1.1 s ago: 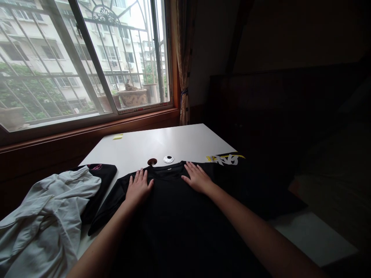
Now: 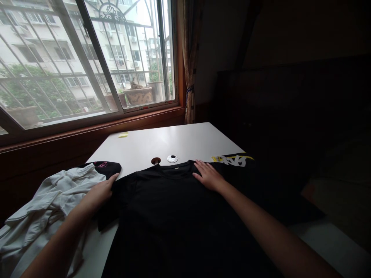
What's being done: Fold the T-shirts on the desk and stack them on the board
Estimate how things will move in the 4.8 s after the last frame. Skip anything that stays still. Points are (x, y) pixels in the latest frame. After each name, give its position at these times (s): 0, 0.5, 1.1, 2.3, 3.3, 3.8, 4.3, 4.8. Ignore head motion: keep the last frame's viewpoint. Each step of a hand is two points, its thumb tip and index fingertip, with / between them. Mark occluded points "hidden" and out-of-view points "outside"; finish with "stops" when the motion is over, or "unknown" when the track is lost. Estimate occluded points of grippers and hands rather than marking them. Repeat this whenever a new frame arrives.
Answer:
black Nike T-shirt: (173, 232) (173, 231) (175, 232) (172, 206) (172, 201) (170, 199) (172, 197) (171, 192)
left hand: (110, 189)/(117, 173) (118, 179)/(119, 170) (154, 179)/(149, 169) (152, 165)/(146, 157) (152, 162)/(146, 155) (151, 162)/(146, 156) (155, 176)/(153, 166) unknown
right hand: (193, 174)/(194, 163) (192, 175)/(193, 164) (190, 174)/(191, 163) (181, 159)/(183, 152) (192, 154)/(193, 147) (176, 177)/(177, 165) (176, 175)/(177, 163) (177, 169)/(178, 158)

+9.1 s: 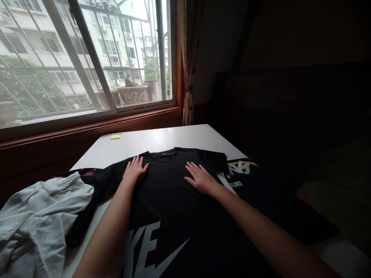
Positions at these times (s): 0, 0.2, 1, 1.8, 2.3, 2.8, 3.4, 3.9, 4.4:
right hand: (185, 179)/(185, 166) (192, 176)/(192, 164) (192, 177)/(192, 165) (189, 170)/(190, 160) (176, 191)/(176, 176) (196, 182)/(196, 169) (186, 192)/(186, 178) (199, 205)/(198, 186) (205, 205)/(202, 185)

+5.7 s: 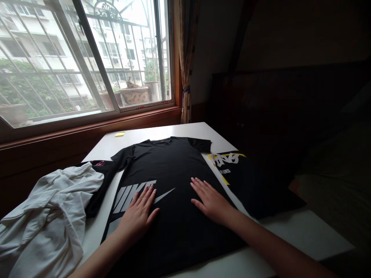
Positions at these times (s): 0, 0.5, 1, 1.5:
left hand: (158, 210)/(158, 191) (141, 218)/(144, 199) (113, 258)/(124, 240) outside
right hand: (192, 202)/(189, 184) (211, 202)/(207, 186) (220, 215)/(209, 204) (229, 237)/(228, 235)

